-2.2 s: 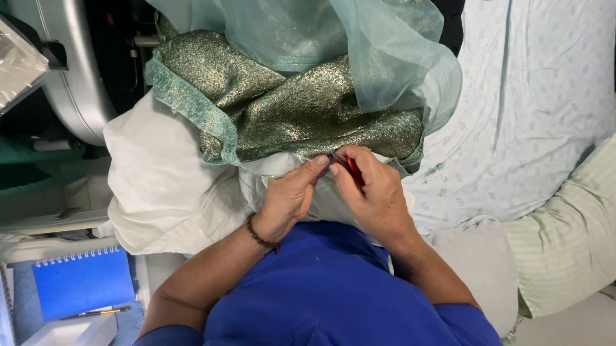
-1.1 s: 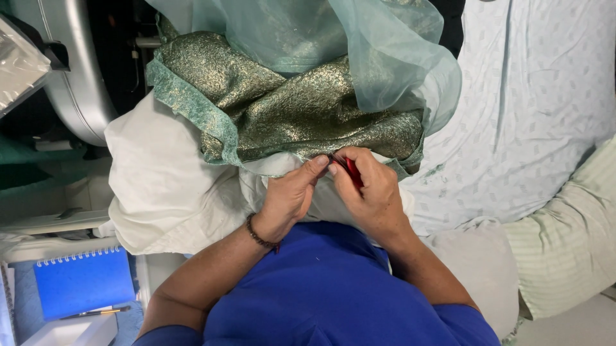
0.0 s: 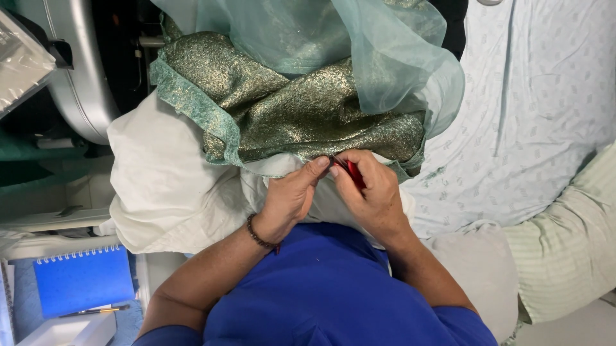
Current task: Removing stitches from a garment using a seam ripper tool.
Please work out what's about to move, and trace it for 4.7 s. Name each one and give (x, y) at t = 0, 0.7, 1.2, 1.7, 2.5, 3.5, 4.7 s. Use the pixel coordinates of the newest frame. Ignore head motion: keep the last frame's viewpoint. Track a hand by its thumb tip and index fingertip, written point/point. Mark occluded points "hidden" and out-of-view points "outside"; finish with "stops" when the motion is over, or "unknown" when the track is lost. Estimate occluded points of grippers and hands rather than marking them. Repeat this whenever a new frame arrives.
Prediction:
red thread snips: (353, 170) (353, 170) (353, 170) (353, 172) (351, 171) (349, 187) (352, 182)
right hand: (335, 166)/(337, 159) (334, 167)/(339, 159) (335, 165)/(339, 159) (336, 167)/(339, 159) (335, 170)/(338, 160) (337, 170)/(345, 154) (342, 168)/(348, 153)

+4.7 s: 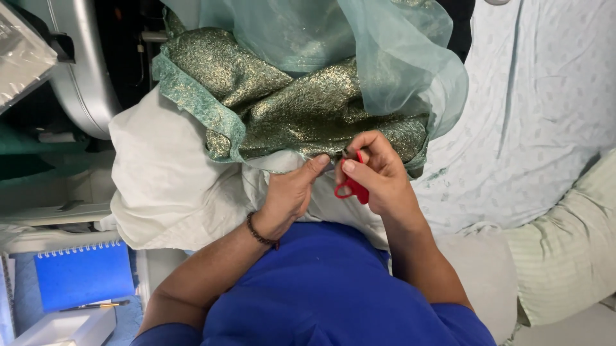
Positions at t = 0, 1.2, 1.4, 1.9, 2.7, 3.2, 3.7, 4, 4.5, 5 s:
red thread snips: (356, 181) (382, 150) (382, 152) (363, 167) (363, 166) (360, 168) stops
right hand: (346, 166)/(352, 151) (358, 143)/(361, 137) (363, 144)/(365, 136) (345, 165)/(347, 154) stops

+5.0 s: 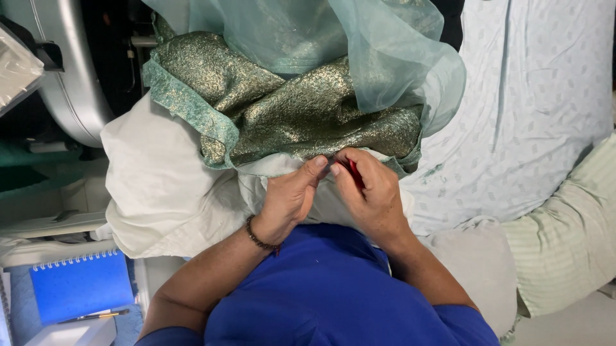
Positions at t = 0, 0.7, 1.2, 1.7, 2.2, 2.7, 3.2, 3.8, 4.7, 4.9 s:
red thread snips: (353, 170) (354, 168) (354, 169) (353, 169) (353, 170) (342, 174) (341, 170) (341, 170) (345, 174) (345, 173)
left hand: (329, 160)/(322, 143) (330, 160)/(323, 142) (332, 159)/(323, 140) (334, 157)/(324, 135) (333, 161)/(324, 139) (329, 154)/(319, 131) (333, 157)/(324, 143) (331, 154)/(324, 140) stops
right hand: (336, 163)/(337, 156) (335, 164)/(337, 153) (336, 163)/(338, 155) (335, 163)/(337, 155) (334, 164)/(337, 158) (351, 160)/(337, 160) (350, 162)/(336, 158) (350, 163)/(336, 159) (355, 158)/(339, 159) (354, 158)/(338, 160)

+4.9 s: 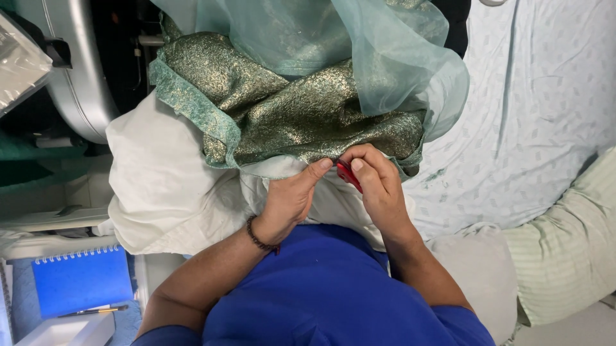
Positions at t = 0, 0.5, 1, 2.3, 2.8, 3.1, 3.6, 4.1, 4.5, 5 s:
red thread snips: (347, 174) (343, 170) (379, 177) (405, 139) (479, 171) (490, 182) (379, 172) (373, 173) (377, 166) (378, 165)
green and gold garment with sheer teal layer: (307, 99) (307, 99) (307, 100) (318, 106) (302, 84) (317, 95) (309, 101) (308, 104) (304, 104) (302, 101)
left hand: (334, 157)/(326, 137) (332, 156)/(324, 136) (328, 165)/(324, 159) (338, 158)/(335, 152) (312, 138)/(306, 124) (330, 150)/(315, 181) (348, 164)/(343, 145) (331, 168)/(334, 160) (333, 172)/(327, 151) (327, 157)/(322, 150)
right hand: (357, 159)/(340, 161) (348, 160)/(339, 162) (356, 173)/(345, 171) (372, 148)/(372, 146) (470, 177)/(471, 165) (476, 178)/(477, 177) (356, 164)/(355, 148) (353, 159)/(351, 152) (354, 154)/(354, 148) (360, 167)/(349, 163)

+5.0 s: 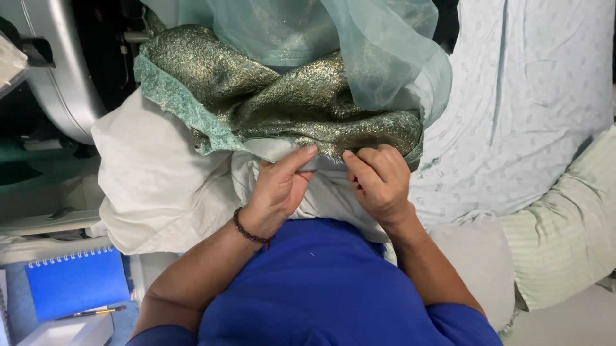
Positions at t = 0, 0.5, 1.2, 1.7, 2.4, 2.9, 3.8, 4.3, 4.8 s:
red thread snips: (374, 155) (375, 153) (383, 148) (383, 161) (379, 164) (374, 172) (338, 169) (334, 152) (331, 150)
green and gold garment with sheer teal layer: (296, 91) (302, 91) (308, 91) (309, 93) (306, 93) (308, 89) (303, 85) stops
left hand: (323, 148)/(318, 142) (328, 143)/(318, 122) (331, 149)/(326, 130) (337, 145)/(338, 134) (339, 149)/(334, 129) (292, 135)/(299, 139) (292, 134)/(294, 130) (304, 146)/(305, 140) (290, 146)/(292, 141)
right hand: (356, 157)/(345, 153) (349, 141)/(348, 120) (356, 136)/(353, 129) (356, 150)/(358, 137) (352, 150)/(351, 138) (354, 152)/(351, 146) (314, 167)/(322, 138) (309, 156)/(308, 124) (309, 142)/(302, 137)

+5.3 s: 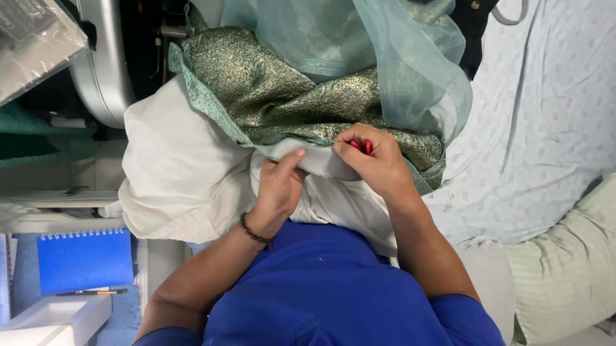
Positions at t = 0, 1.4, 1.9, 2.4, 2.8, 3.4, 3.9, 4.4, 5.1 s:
red thread snips: (361, 146) (350, 154) (382, 180) (382, 158) (401, 164) (426, 132) (393, 170) (367, 175) (359, 170)
green and gold garment with sheer teal layer: (324, 94) (323, 96) (329, 98) (332, 90) (333, 83) (346, 78) (330, 88) (333, 99) (331, 96)
left hand: (302, 152)/(300, 147) (295, 143)/(298, 136) (296, 150)/(293, 132) (325, 140)/(325, 132) (323, 124)/(323, 117) (325, 148)/(327, 135) (333, 146)/(320, 123) (342, 154)/(329, 141) (340, 155)/(329, 147)
right hand: (338, 145)/(336, 147) (323, 155)/(323, 149) (357, 173)/(368, 147) (382, 135)/(373, 126) (393, 152)/(414, 126) (420, 119)/(413, 106) (374, 166)/(385, 158) (349, 175)/(351, 164) (343, 171)/(347, 157)

